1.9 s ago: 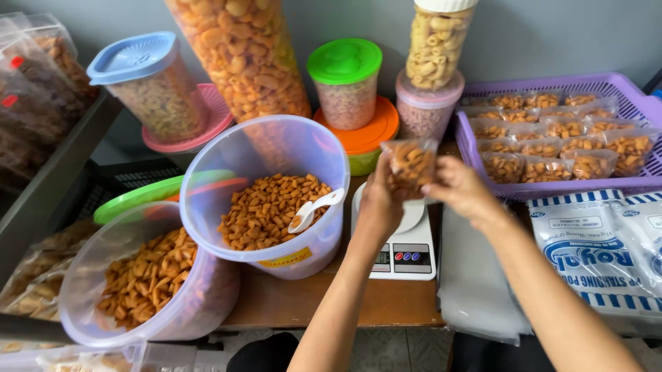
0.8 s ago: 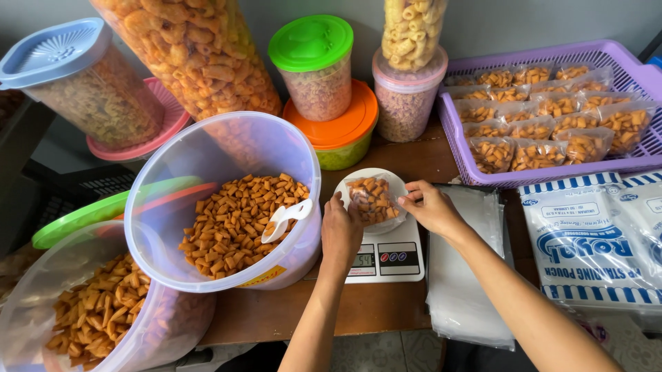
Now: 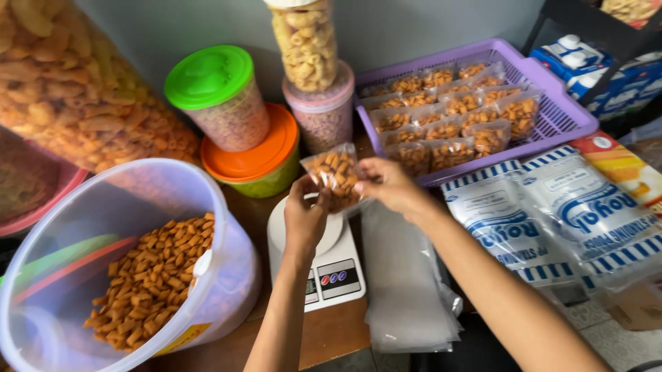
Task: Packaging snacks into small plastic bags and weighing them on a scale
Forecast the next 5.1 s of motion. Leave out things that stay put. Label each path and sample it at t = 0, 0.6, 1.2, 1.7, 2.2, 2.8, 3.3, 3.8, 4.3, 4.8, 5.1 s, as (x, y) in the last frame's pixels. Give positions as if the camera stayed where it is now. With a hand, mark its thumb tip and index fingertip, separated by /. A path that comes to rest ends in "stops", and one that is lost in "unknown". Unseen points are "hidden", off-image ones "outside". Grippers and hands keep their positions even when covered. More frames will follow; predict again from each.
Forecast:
small clear bag filled with orange snacks: (335, 175) (528, 104) (519, 114) (529, 125) (522, 126) (522, 126) hidden hidden hidden hidden hidden
clear plastic bag: (403, 274) (403, 274) (403, 274) (403, 274) (403, 274) (403, 274) (396, 264) (385, 284) (49, 289) (15, 215) (122, 223)
left hand: (326, 189)/(311, 178) (527, 117)/(514, 101) (546, 121)/(525, 146) (526, 113)/(515, 128) (496, 276)/(492, 309) (301, 283)/(305, 298) outside outside (21, 317)/outside (41, 211)/(38, 225) (96, 232)/(86, 227)
right hand: (350, 186)/(355, 164) (545, 122)/(549, 100) (551, 133)/(540, 131) (549, 99)/(542, 97) (415, 190)/(409, 183) (402, 313)/(400, 302) (402, 289)/(402, 287) (384, 236)/(381, 231) (59, 233)/(63, 215) (3, 213)/(21, 193) (119, 202)/(128, 197)

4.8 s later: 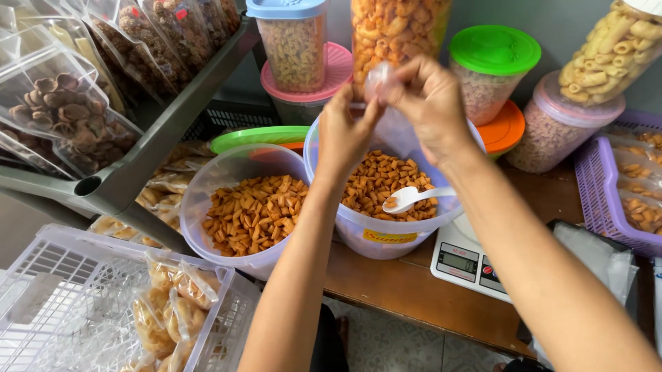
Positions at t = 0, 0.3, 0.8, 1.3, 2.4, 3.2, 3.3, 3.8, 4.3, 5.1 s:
clear plastic bag: (381, 93) (380, 136) (388, 136) (377, 145) (385, 150) (368, 155) (374, 162) (373, 153) (369, 142) (365, 139)
white plastic scoop: (416, 196) (416, 196) (416, 196) (416, 196) (416, 196) (416, 196) (416, 196) (416, 196) (417, 194) (394, 158)
left hand: (384, 99)/(372, 107) (354, 133)/(347, 126) (368, 134)/(367, 131) (357, 144)/(344, 128) (359, 142)/(350, 122) (366, 154)/(374, 139) (363, 154)/(377, 144) (361, 155)/(368, 152) (350, 149)/(352, 138) (353, 148)/(350, 133)
right hand: (377, 89)/(394, 80) (387, 120)/(393, 119) (402, 115)/(400, 109) (388, 135)/(384, 128) (389, 141)/(393, 131) (384, 153)/(362, 140) (383, 167)/(382, 170) (376, 159)/(371, 150) (428, 190)/(437, 197) (410, 158)/(405, 154)

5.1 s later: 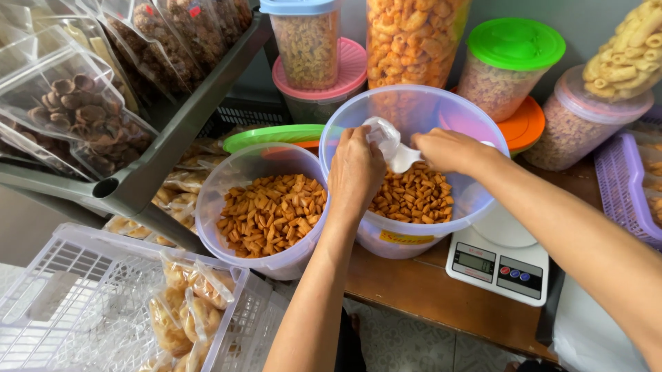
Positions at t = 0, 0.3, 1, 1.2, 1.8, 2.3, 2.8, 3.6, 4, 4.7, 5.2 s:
clear plastic bag: (381, 136) (381, 137) (384, 140) (385, 140) (393, 146) (394, 147) (392, 149) (378, 136) (380, 137) (382, 138) (388, 144)
white plastic scoop: (412, 156) (416, 189) (414, 193) (420, 186) (459, 129) (448, 128) (430, 129) (452, 180) (448, 203) (415, 193) (463, 146)
left hand: (372, 146)/(368, 131) (372, 146)/(368, 130) (376, 145)/(370, 133) (375, 145)/(371, 133) (390, 155)/(382, 139) (394, 153)/(380, 138) (389, 153)/(380, 134) (375, 152)/(364, 124) (376, 152)/(365, 126) (375, 150)/(367, 126) (375, 155)/(380, 136)
right hand: (428, 156)/(422, 152) (414, 181)/(413, 183) (422, 188)/(416, 190) (438, 180)/(431, 186) (484, 138)/(473, 136) (461, 143)/(460, 117) (452, 144)/(448, 128) (459, 172)/(456, 174) (459, 197)/(467, 202) (423, 189)/(416, 194) (486, 145)/(473, 150)

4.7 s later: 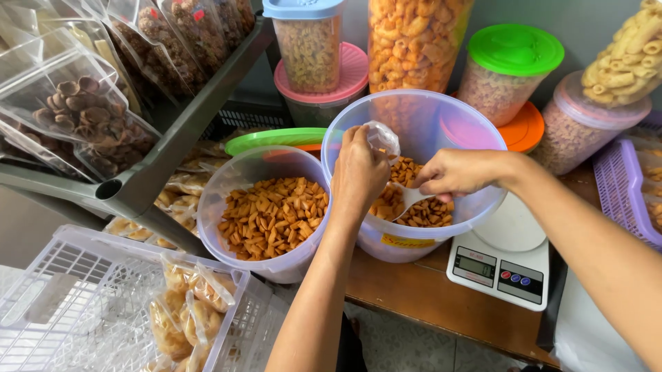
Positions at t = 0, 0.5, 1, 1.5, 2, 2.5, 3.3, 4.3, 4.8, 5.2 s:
clear plastic bag: (382, 142) (388, 148) (390, 153) (390, 152) (390, 149) (395, 156) (385, 149) (376, 138) (376, 140) (382, 143)
white plastic scoop: (414, 196) (461, 150) (438, 131) (426, 127) (438, 168) (414, 199) (415, 191) (415, 159) (435, 198) (423, 215)
left hand: (374, 153)/(367, 130) (375, 159)/(379, 140) (376, 156)/(375, 136) (374, 157)/(378, 139) (376, 156)/(377, 140) (380, 154)/(385, 139) (367, 146)/(370, 132) (372, 145)/(360, 124) (370, 147)/(361, 126) (367, 147)/(370, 140)
right hand: (422, 193)/(416, 197) (484, 149)/(471, 154) (455, 138)/(445, 120) (456, 146)/(436, 118) (447, 166)/(449, 167) (399, 150)/(396, 136) (421, 164)/(417, 170) (440, 163)/(434, 157) (443, 187)/(455, 193) (423, 209)/(451, 212)

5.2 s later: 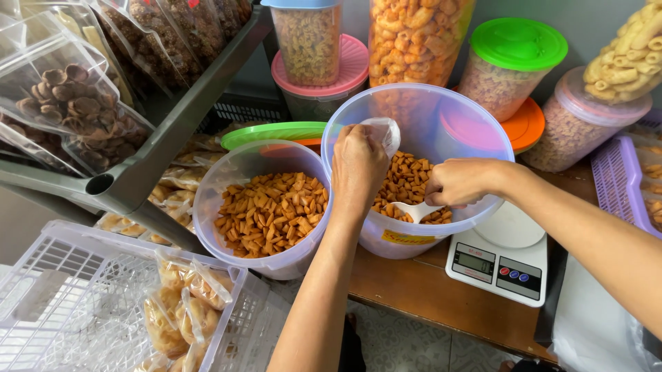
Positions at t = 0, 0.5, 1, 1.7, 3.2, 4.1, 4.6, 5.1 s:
clear plastic bag: (384, 136) (381, 134) (389, 146) (388, 149) (389, 151) (409, 141) (409, 159) (414, 163)
white plastic scoop: (424, 210) (421, 191) (461, 134) (439, 119) (444, 179) stops
left hand: (368, 141)/(371, 133) (375, 141)/(365, 122) (375, 148)/(375, 122) (378, 147)/(374, 119) (375, 143)/(378, 121) (404, 152)/(384, 146) (392, 158)/(388, 159) (414, 177)/(397, 154)
right hand: (424, 204)/(453, 207) (442, 185)/(458, 197) (495, 131)/(488, 148) (464, 122)/(453, 122) (416, 148)/(398, 131) (443, 121)/(432, 111) (403, 175)/(399, 143) (422, 130)/(420, 129)

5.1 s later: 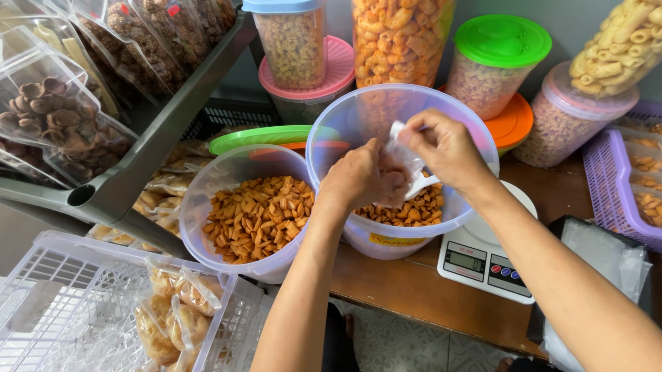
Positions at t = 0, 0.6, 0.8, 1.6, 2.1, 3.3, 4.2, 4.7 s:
clear plastic bag: (398, 165) (399, 132) (407, 127) (405, 113) (407, 123) (388, 151) (410, 135) (513, 114)
left hand: (397, 180)/(381, 157) (381, 167)/(366, 156) (387, 156)/(367, 154) (382, 156)/(362, 154) (383, 158)/(361, 157) (374, 132)/(367, 150) (412, 174)/(395, 143) (507, 152)/(470, 137)
right hand: (404, 133)/(403, 132) (431, 118)/(433, 103) (463, 68)/(469, 58) (454, 100)/(461, 63) (494, 48)/(485, 48) (399, 164)/(399, 134) (413, 166)/(408, 129) (520, 139)/(524, 102)

